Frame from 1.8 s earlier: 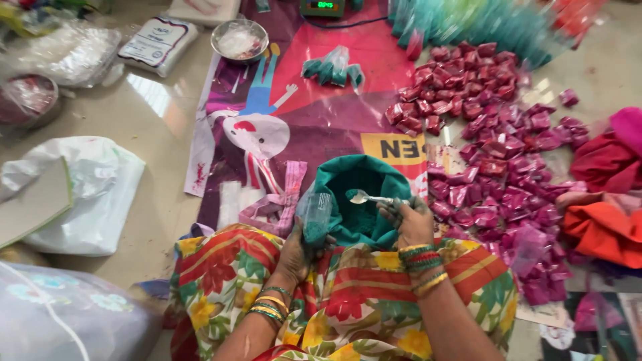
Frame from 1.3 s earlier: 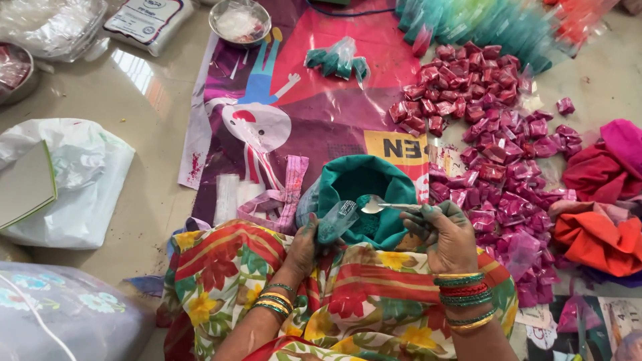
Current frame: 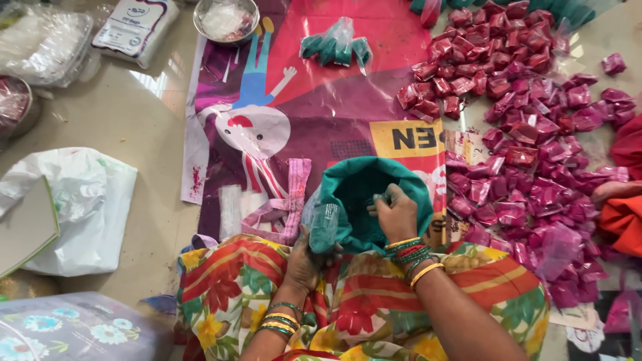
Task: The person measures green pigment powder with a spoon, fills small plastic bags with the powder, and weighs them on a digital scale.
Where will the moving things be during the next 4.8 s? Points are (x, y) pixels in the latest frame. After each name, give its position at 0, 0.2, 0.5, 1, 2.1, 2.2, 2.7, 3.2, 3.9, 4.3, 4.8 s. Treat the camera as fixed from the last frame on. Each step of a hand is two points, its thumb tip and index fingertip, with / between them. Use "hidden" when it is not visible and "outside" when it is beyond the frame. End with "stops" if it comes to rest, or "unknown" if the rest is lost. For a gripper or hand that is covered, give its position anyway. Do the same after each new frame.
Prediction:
small metal spoon: (375, 208) (367, 206) (373, 200) (399, 210) (399, 222) (392, 226) (379, 237) hidden hidden hidden hidden
small clear plastic bag for green powder: (324, 228) (318, 225) (313, 224) (327, 225) (337, 235) (338, 236) (331, 230) (320, 231) (349, 248) (349, 241) (342, 245)
left hand: (303, 225)/(332, 235) (296, 223)/(331, 233) (293, 223)/(326, 230) (297, 224)/(332, 231) (306, 231)/(338, 237) (306, 231)/(338, 235) (303, 229)/(333, 232) (288, 229)/(330, 237) (312, 239)/(338, 243) (324, 243)/(326, 243) (316, 236)/(317, 234)
right hand: (376, 194)/(382, 203) (367, 196)/(372, 202) (377, 193)/(381, 198) (425, 207)/(428, 216) (440, 219)/(443, 226) (430, 219)/(434, 228) (394, 245)/(392, 242) (402, 219)/(405, 213) (361, 264)/(361, 257) (364, 263)/(367, 256) (365, 282)/(363, 273)

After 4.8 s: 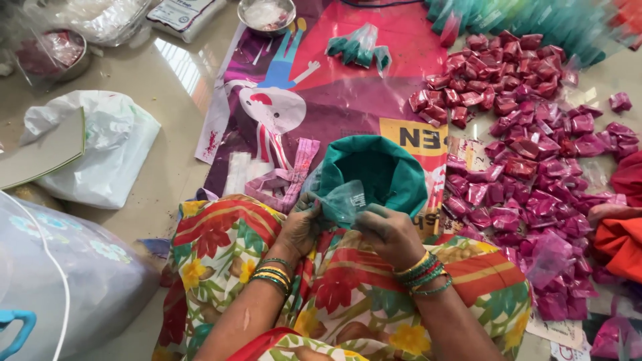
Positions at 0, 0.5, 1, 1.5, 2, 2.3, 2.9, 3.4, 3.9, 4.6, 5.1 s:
small clear plastic bag for green powder: (342, 204) (345, 204) (343, 200) (342, 196) (335, 190) (338, 188) (339, 188) (365, 181) (426, 46) hidden hidden
left hand: (318, 199)/(319, 198) (323, 197)/(324, 196) (319, 195)/(322, 197) (326, 206)/(329, 187) (319, 201)/(319, 182) (320, 201)/(322, 182) (335, 211)/(338, 192) (322, 195)/(324, 170) (276, 166)/(273, 164) (218, 180)/(211, 178) (227, 170)/(228, 167)
right hand: (358, 230)/(358, 221) (365, 204)/(351, 196) (363, 199)/(351, 199) (367, 194)/(350, 186) (361, 180)/(357, 171) (354, 190)/(354, 184) (351, 193)/(355, 181) (381, 183)/(381, 174) (439, 38)/(439, 33) (285, 158)/(279, 155) (279, 167)/(273, 153)

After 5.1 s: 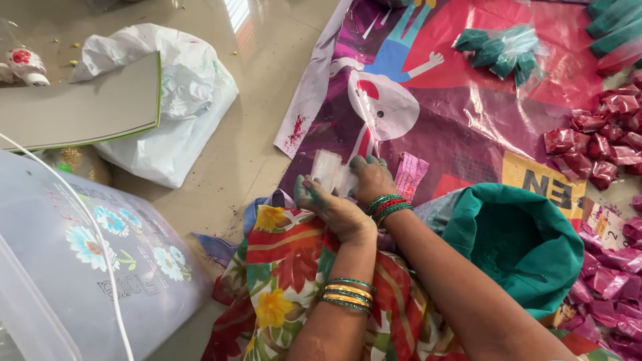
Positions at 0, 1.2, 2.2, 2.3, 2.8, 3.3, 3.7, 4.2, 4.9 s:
small clear plastic bag for green powder: (346, 180) (481, 250) (526, 268) (523, 252) (493, 264) (499, 310) (492, 314) (486, 270) (499, 298)
left hand: (308, 186)/(304, 177) (436, 231)/(436, 229) (489, 282)/(492, 251) (483, 274)/(485, 246) (460, 250)/(456, 252) (481, 276)/(466, 275) (480, 274)/(469, 271) (480, 304)/(502, 289) (476, 285)/(507, 243)
right hand: (356, 184)/(354, 165) (519, 263)/(516, 258) (495, 283)/(500, 268) (492, 290)/(491, 258) (511, 290)/(511, 264) (502, 298)/(502, 288) (511, 352)/(507, 339) (474, 328)/(477, 298) (460, 338)/(465, 284)

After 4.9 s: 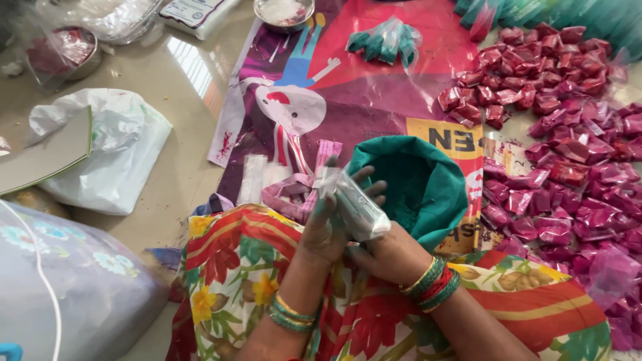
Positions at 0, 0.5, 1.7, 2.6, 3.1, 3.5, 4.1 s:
small metal spoon: hidden hidden hidden (402, 180) (409, 181) (413, 179) (378, 190)
small clear plastic bag for green powder: (354, 205) (339, 201) (327, 197) (326, 195) stops
left hand: (325, 195)/(360, 167) (327, 204)/(326, 155) (292, 177)/(313, 174) (290, 178)/(312, 171) (288, 178)/(308, 169) (288, 178)/(312, 171) (287, 179)/(315, 172)
right hand: (351, 252)/(339, 206) (373, 221)/(338, 200) (421, 201)/(433, 195) (398, 175)/(409, 176) (414, 175)/(422, 180) (442, 171)/(451, 178) (413, 181)/(423, 187)

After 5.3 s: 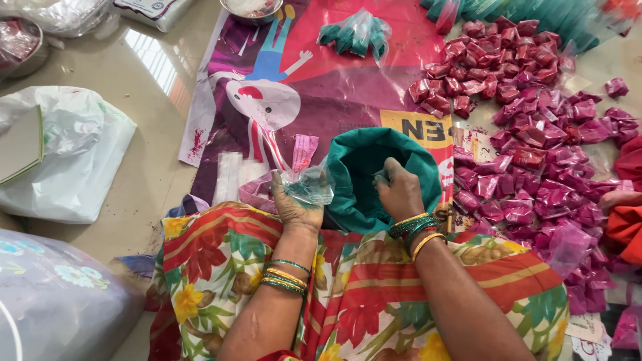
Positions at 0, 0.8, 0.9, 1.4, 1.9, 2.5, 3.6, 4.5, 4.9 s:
small metal spoon: (380, 178) (385, 175) (388, 172) (360, 179) (348, 186) (368, 175) (386, 172) (376, 173) (374, 174)
left hand: (271, 172)/(294, 165) (268, 173)/(290, 164) (269, 172)/(290, 164) (269, 172)/(296, 164) (270, 173)/(297, 166) (272, 174)/(292, 166) (281, 174)/(284, 161) (282, 172)/(289, 156) (281, 169)/(291, 152)
right hand: (379, 174)/(386, 173) (411, 170)/(418, 173) (416, 167)/(424, 171) (393, 171)/(399, 174) (354, 197)/(363, 200) (368, 178)/(375, 173) (423, 164)/(430, 167) (408, 164)/(415, 167) (406, 164)/(412, 166)

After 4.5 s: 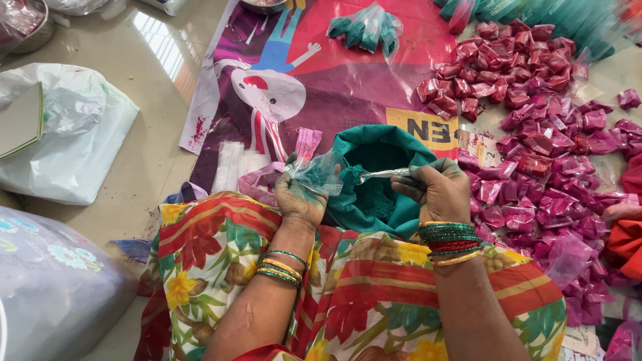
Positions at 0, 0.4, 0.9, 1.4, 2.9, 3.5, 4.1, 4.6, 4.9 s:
small metal spoon: (384, 173) (382, 174) (345, 183) (388, 180) (381, 189) (406, 173) (401, 166) (381, 169) (398, 170)
small clear plastic bag for green powder: (317, 175) (323, 177) (326, 177) (363, 181) (337, 174) (341, 172) (346, 172) (336, 166) (334, 164)
left hand: (288, 168)/(295, 152) (287, 165)/(298, 148) (291, 164)/(311, 154) (344, 173)/(347, 175) (312, 166)/(329, 169) (317, 169)/(328, 171) (325, 168)/(331, 167) (306, 162)/(332, 172) (305, 161)/(332, 169)
right hand: (417, 166)/(425, 169) (415, 166)/(422, 168) (352, 195)/(357, 196) (412, 167)/(419, 173) (378, 186)/(385, 186) (439, 165)/(448, 168) (441, 157)/(450, 158) (390, 183)/(396, 183) (407, 169)/(414, 168)

